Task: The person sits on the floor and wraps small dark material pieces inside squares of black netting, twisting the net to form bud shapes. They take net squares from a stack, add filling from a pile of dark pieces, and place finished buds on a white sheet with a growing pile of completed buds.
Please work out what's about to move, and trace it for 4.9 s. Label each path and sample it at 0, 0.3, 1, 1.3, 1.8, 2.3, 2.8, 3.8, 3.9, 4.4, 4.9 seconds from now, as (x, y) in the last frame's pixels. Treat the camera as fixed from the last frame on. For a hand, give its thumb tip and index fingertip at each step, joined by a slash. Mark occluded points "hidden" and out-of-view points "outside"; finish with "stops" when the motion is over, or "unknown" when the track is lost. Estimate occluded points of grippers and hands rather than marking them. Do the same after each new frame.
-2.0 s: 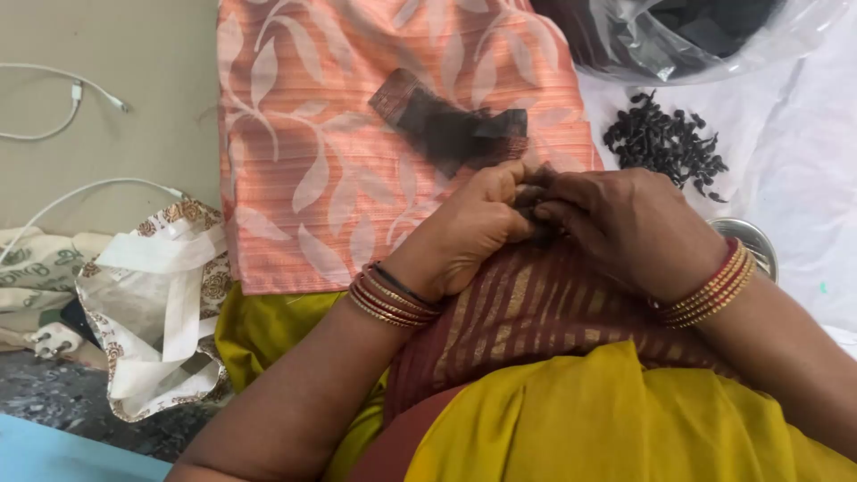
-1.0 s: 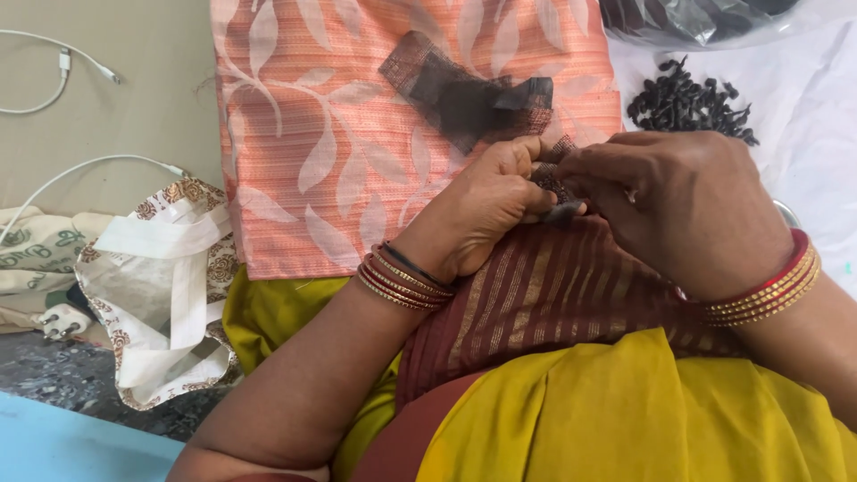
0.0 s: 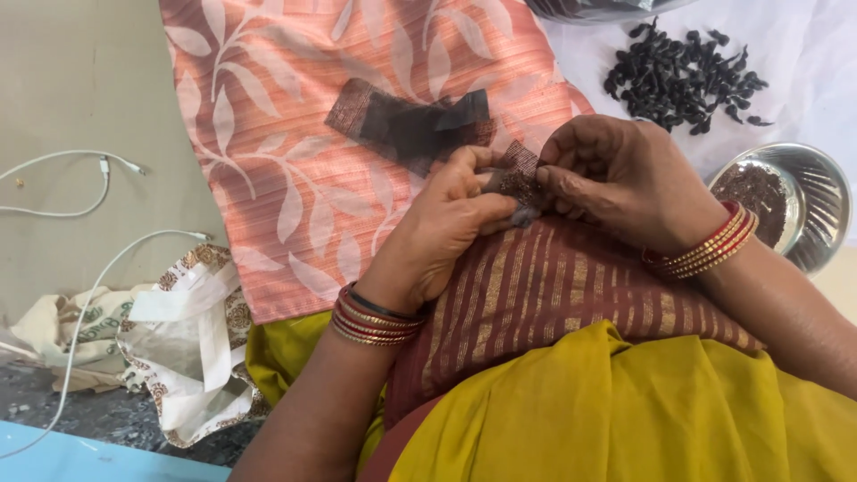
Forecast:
small black net square with filling: (520, 181) (520, 182) (517, 179) (516, 175) (512, 173) (519, 164) (510, 175) (518, 208) (517, 207) (502, 199) (498, 189)
left hand: (512, 199)/(513, 156) (501, 190)/(515, 161) (501, 186)/(517, 166) (500, 182)/(520, 172) (501, 179)/(518, 172) (496, 177)/(501, 167) (510, 176)/(517, 177) (514, 197)/(527, 194) (514, 201)/(524, 199) (498, 196)/(503, 191) (488, 176)/(491, 178)
right hand: (544, 179)/(547, 172) (546, 179)/(542, 168) (562, 174)/(546, 164) (557, 189)/(538, 169) (542, 184)/(535, 169) (546, 175)/(543, 161) (535, 188)/(533, 169) (536, 200)/(523, 174) (534, 200)/(524, 183) (547, 200)/(511, 186) (520, 201)/(496, 173)

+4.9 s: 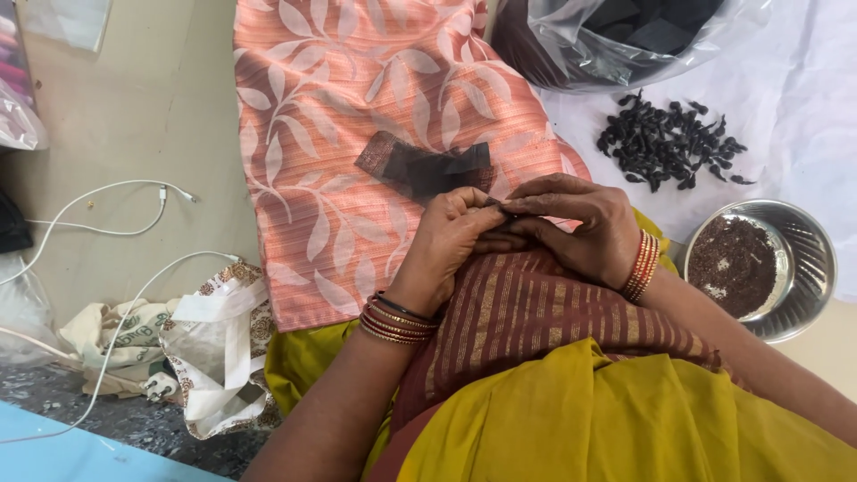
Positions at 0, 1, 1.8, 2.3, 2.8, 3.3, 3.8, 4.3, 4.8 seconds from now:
small black net square with filling: (509, 218) (507, 226) (532, 201) (533, 201) (526, 201) (516, 210) (525, 235) (528, 238) (529, 225)
left hand: (500, 207)/(503, 209) (501, 218)/(503, 205) (519, 222)/(523, 200) (527, 216)/(530, 195) (518, 211)/(514, 195) (513, 216)/(511, 199) (517, 241)/(510, 188) (517, 240)/(512, 193) (513, 229)/(504, 194)
right hand: (528, 229)/(507, 205) (533, 220)/(523, 211) (550, 198)/(589, 169) (549, 199)/(589, 175) (543, 203)/(581, 174) (534, 220)/(530, 181) (536, 243)/(520, 224) (532, 238)/(523, 228) (547, 216)/(535, 199)

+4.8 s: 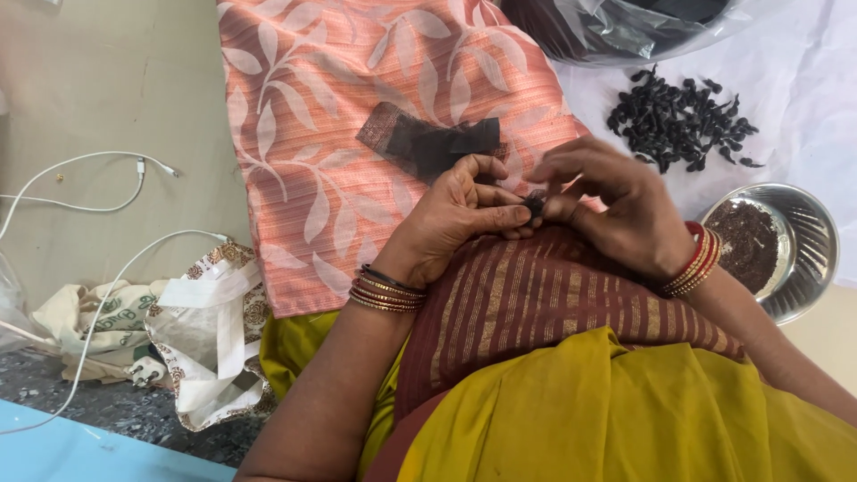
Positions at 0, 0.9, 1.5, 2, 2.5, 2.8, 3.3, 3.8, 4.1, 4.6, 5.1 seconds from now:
small black net square with filling: (534, 205) (525, 201) (517, 217) (523, 211) (520, 199) (522, 199) (524, 215) (526, 211) (525, 210) (522, 206) (521, 197)
left hand: (517, 209)/(506, 173) (518, 204)/(520, 194) (509, 213)/(493, 173) (519, 212)/(514, 180) (521, 209)/(520, 194) (515, 197)/(509, 183) (515, 218)/(523, 184) (523, 224)/(537, 195) (514, 207)/(523, 194) (512, 210)/(515, 197) (501, 199)/(502, 195)
right hand: (555, 196)/(543, 177) (543, 200)/(536, 187) (543, 233)/(507, 188) (537, 225)/(530, 212) (542, 213)/(543, 196) (531, 216)/(514, 176) (534, 218)/(528, 206) (543, 200)/(540, 191) (551, 202)/(533, 191) (536, 206)/(531, 197) (529, 219)/(516, 171)

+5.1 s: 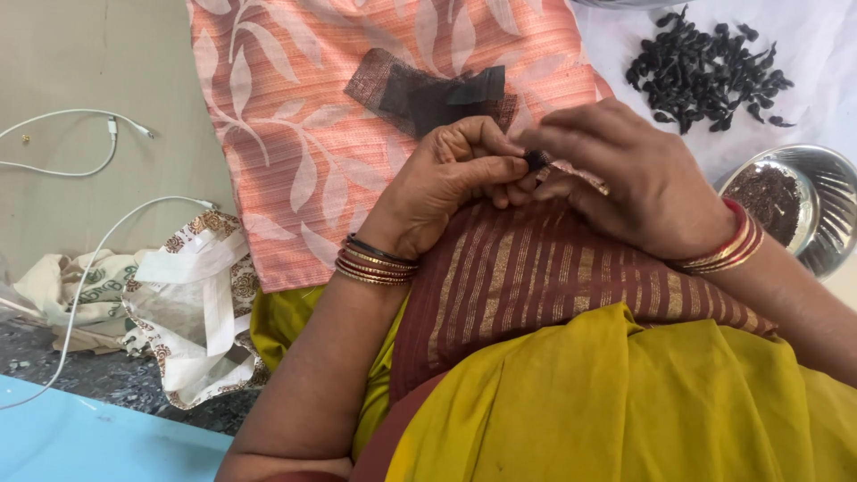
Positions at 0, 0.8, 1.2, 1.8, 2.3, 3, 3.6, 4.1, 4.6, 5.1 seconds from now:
small black net square with filling: (534, 159) (540, 172) (544, 163) (551, 149) (543, 172) hidden hidden hidden hidden hidden
left hand: (511, 161)/(512, 157) (541, 171)/(535, 142) (556, 163)/(568, 130) (553, 153)/(550, 145) (533, 169)/(545, 169) (544, 157)/(537, 163) (559, 140)/(554, 140) (563, 169)/(598, 184) (563, 156)/(559, 157) (561, 158)/(551, 138)
right hand: (542, 185)/(529, 129) (562, 179)/(566, 191) (565, 157)/(578, 186) (562, 140)/(582, 174) (534, 216)/(562, 149) (548, 145)/(556, 185) (578, 93)/(591, 164) (540, 213)/(592, 185) (559, 183)/(588, 185) (581, 121)/(581, 187)

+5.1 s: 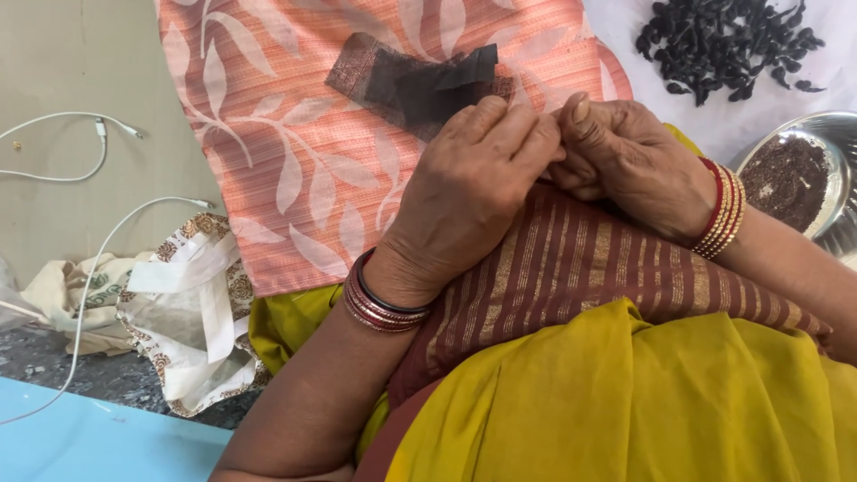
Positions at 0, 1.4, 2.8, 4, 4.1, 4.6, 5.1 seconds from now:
left hand: (556, 146)/(544, 125) (554, 152)/(544, 160) (514, 98)/(524, 92) (523, 128)/(493, 101) (523, 133)/(493, 103) (530, 141)/(496, 123) (533, 144)/(545, 154)
right hand: (578, 104)/(582, 174) (557, 169)/(590, 168) (543, 105)/(528, 152) (564, 131)/(524, 112) (552, 153)/(532, 120) (542, 159)/(536, 138) (552, 136)/(548, 108)

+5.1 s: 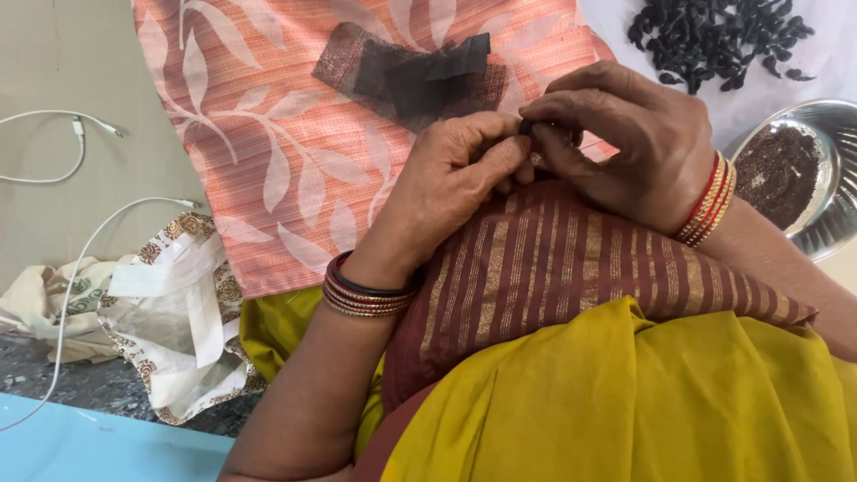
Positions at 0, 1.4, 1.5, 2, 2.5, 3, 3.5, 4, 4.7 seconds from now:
small black net square with filling: (526, 129) (516, 140) (520, 149) (539, 158) (520, 158) (529, 154) (525, 167) (532, 157) (507, 162)
left hand: (525, 140)/(537, 150) (508, 123)/(518, 156) (509, 136)/(500, 177) (533, 162)/(517, 187) (514, 150)/(497, 188) (534, 160)/(514, 165) (519, 174)/(502, 197) (534, 176)/(513, 181) (502, 174)/(483, 187)
right hand: (544, 132)/(540, 103) (539, 157)/(539, 91) (548, 166)/(515, 111) (552, 146)/(555, 185) (553, 171)/(525, 134) (552, 159)/(561, 193) (549, 206)/(522, 141) (539, 154)/(552, 190) (532, 196)/(514, 152)

